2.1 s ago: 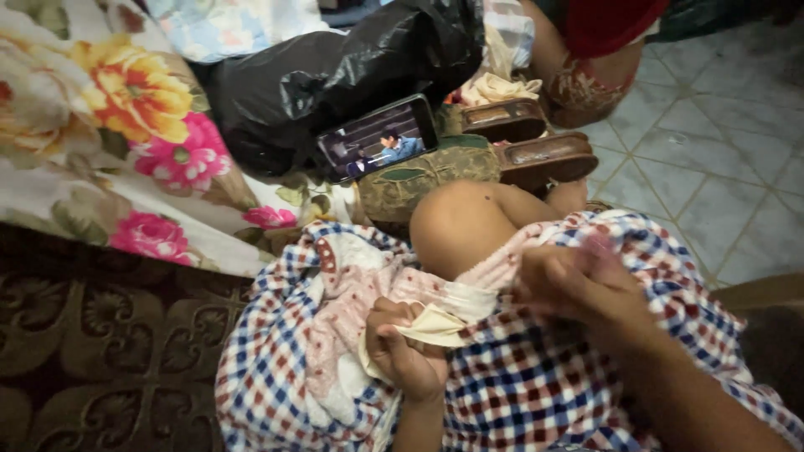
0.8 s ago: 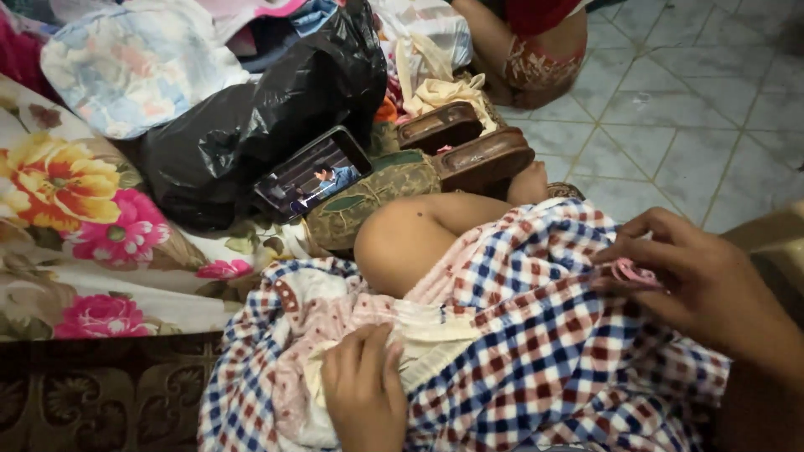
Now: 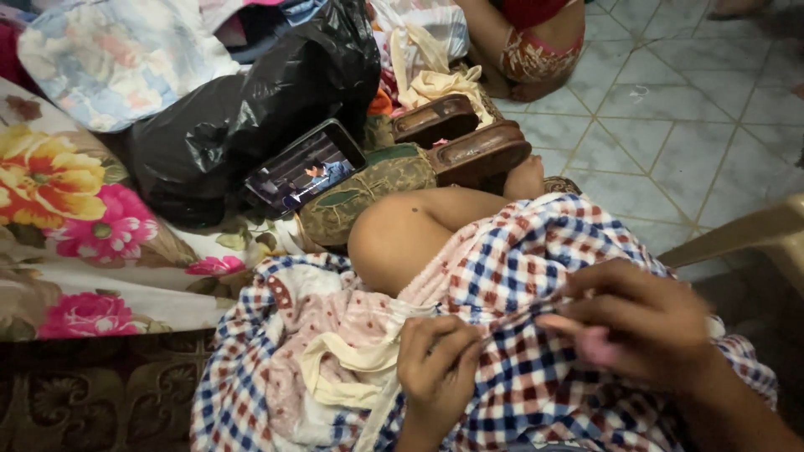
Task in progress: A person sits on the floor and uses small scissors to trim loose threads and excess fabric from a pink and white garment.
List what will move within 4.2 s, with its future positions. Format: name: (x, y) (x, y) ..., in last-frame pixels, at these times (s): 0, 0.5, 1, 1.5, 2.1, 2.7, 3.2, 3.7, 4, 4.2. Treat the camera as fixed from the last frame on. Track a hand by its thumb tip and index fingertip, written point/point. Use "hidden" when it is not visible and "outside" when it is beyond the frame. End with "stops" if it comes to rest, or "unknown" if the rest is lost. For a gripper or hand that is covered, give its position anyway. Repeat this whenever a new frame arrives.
pink thread snips: (595, 344) (478, 263) (470, 233) (444, 247) (470, 255) (476, 254) (474, 256) (470, 260) (468, 266) (463, 268)
pink, white and checkered fleece garment with cream trim: (471, 339) (475, 349) (457, 349) stops
left hand: (482, 336)/(480, 332) (451, 336)/(451, 320) (434, 342)/(433, 328) (435, 340)/(436, 326) (429, 339)/(429, 335) (435, 338)/(431, 336) stops
right hand: (571, 331)/(571, 315) (526, 190)/(460, 244) (472, 194)/(452, 221) (463, 196)/(430, 241) (445, 228)/(454, 246) (475, 191)/(471, 245) (475, 191)/(469, 250) (448, 246)/(453, 297) (421, 285)/(470, 294) (412, 294)/(462, 304)

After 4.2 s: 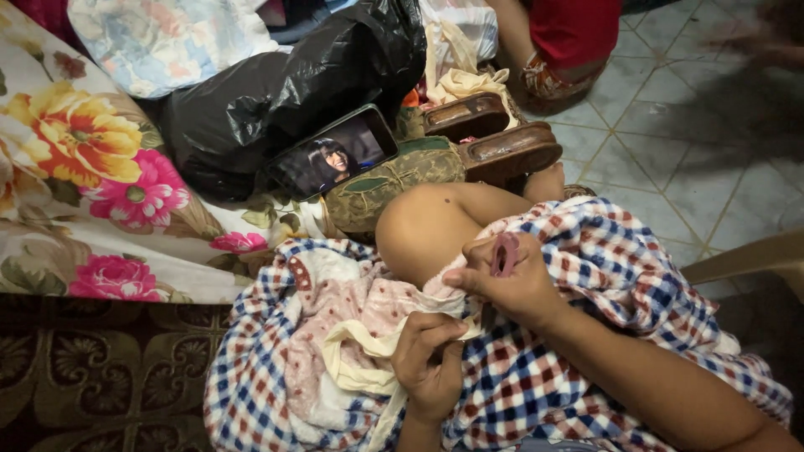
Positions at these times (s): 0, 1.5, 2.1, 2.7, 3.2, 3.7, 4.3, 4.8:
pink thread snips: (502, 259) (497, 265) (497, 267) (494, 269) (492, 273) (492, 276) stops
left hand: (465, 331)/(464, 329) (448, 338)/(446, 334) (446, 338)/(443, 336) (442, 337)/(438, 336) (439, 337)/(431, 337) (433, 338)/(426, 337) stops
right hand: (450, 280)/(498, 294) (444, 314)/(496, 295) (443, 317)/(495, 299) (446, 333)/(483, 305) (446, 337)/(483, 309) (448, 343)/(479, 312) stops

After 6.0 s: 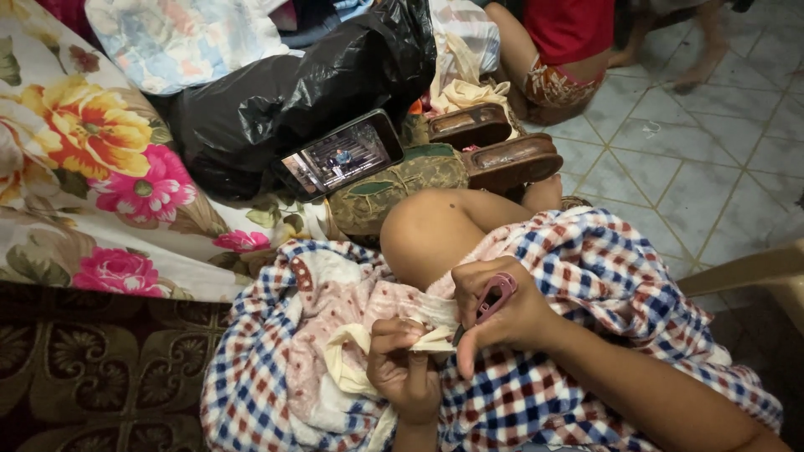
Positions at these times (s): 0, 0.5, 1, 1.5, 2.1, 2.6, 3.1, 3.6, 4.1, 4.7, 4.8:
pink thread snips: (491, 301) (490, 305) (488, 305) (487, 302) (483, 305) (483, 305) (476, 311) (476, 312) (545, 318) (641, 368) (558, 393)
left hand: (420, 342)/(413, 341) (417, 345)/(407, 341) (412, 342)/(403, 339) (409, 342)/(399, 339) (408, 343)/(398, 340) (404, 340)/(392, 340) (401, 340)/(388, 341) (399, 340)/(387, 342) (397, 343)/(385, 343) (445, 394)/(450, 390) (458, 420)/(451, 420)
right hand: (462, 370)/(481, 327) (464, 377)/(480, 330) (467, 378)/(478, 329) (468, 375)/(472, 330) (464, 376)/(474, 326) (463, 375)/(468, 327) (454, 382)/(465, 333) (457, 384)/(464, 335) (492, 325)/(528, 342) (612, 398)/(586, 367) (566, 410)/(515, 364)

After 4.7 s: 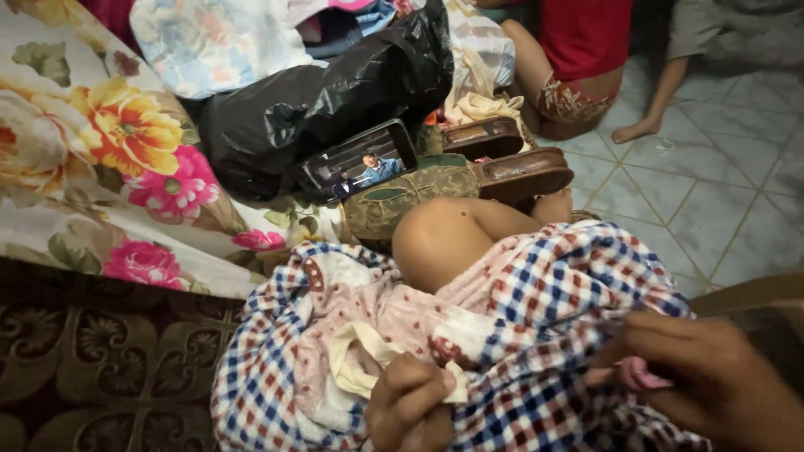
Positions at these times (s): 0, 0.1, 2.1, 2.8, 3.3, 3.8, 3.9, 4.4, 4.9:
pink thread snips: (638, 374) (555, 395) (662, 335) (590, 306) (561, 288) (550, 284) stops
pink, white and checkered fleece garment with cream trim: (484, 358) (489, 357) (490, 412) (496, 408) (496, 381) (495, 372) stops
left hand: (445, 389)/(450, 384) (457, 416)/(450, 414) unknown
right hand: (609, 402)/(584, 370) (564, 413)/(515, 364) (635, 329)/(623, 307) (684, 243)/(570, 286) (572, 246)/(548, 287) (518, 266)/(539, 297) (517, 267)/(540, 299) (519, 261)/(537, 288) (514, 267)/(534, 297)

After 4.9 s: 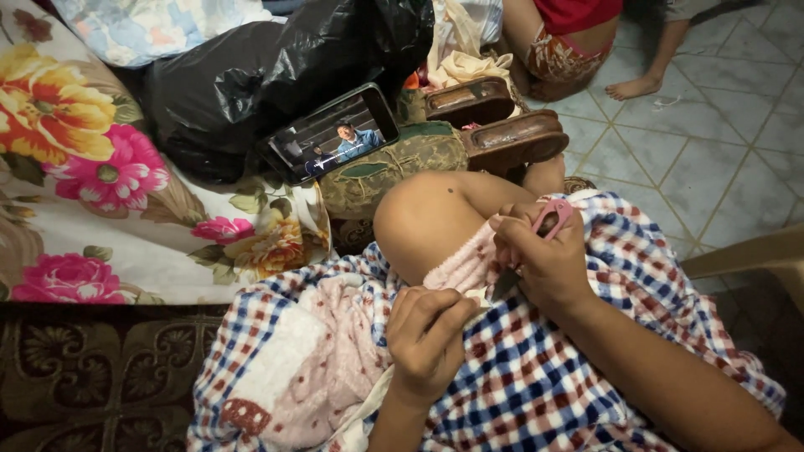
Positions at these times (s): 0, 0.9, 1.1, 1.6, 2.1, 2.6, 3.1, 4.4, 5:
pink thread snips: (536, 239) (534, 241) (535, 242) (532, 244) (524, 248) (523, 244) (517, 251) (516, 251) (523, 246)
left hand: (470, 302)/(475, 304) (468, 310)/(474, 311) (465, 310)/(472, 311) (459, 308)/(463, 313) (459, 309)/(463, 313) (451, 309)/(455, 311) (449, 307)/(453, 310) (443, 306)/(444, 307) (435, 308)/(437, 308)
right hand: (496, 224)/(518, 257) (491, 229)/(520, 263) (493, 228)/(517, 260) (492, 231)/(519, 260) (481, 248)/(511, 268) (478, 269)/(506, 268) (469, 296)/(502, 281) (486, 294)/(501, 279) (477, 278)/(499, 273)

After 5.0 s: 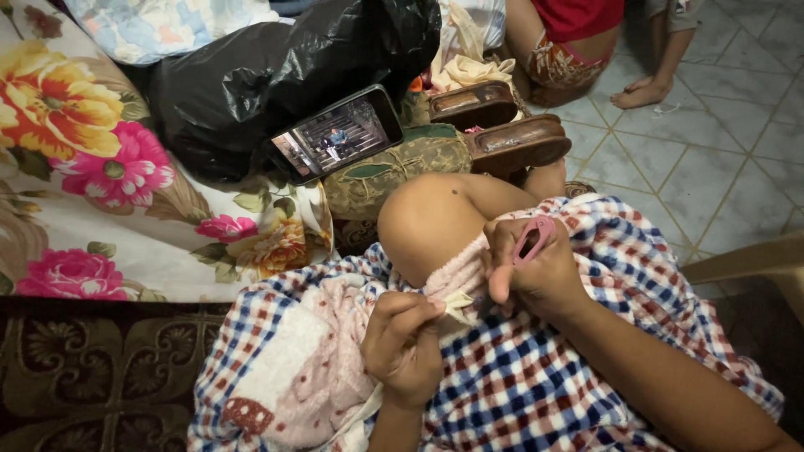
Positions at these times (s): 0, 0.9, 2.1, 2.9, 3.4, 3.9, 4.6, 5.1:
pink thread snips: (528, 249) (521, 230) (486, 255) (478, 255) (480, 253) (483, 250) (477, 256) (478, 254)
pink, white and checkered fleece garment with cream trim: (477, 344) (468, 345) (448, 347) stops
left hand: (438, 309)/(440, 310) (455, 326)/(469, 314) (439, 324)/(445, 316) (439, 321)/(443, 315) (434, 320)/(437, 312) (431, 318)/(433, 310) (431, 320)/(430, 315) (428, 320)/(427, 316)
right hand: (482, 280)/(503, 276) (506, 237)/(498, 210) (446, 244)/(469, 271) (443, 273)/(477, 282) (439, 267)/(474, 282) (441, 261)/(475, 277) (436, 270)/(467, 286) (436, 264)/(469, 282)

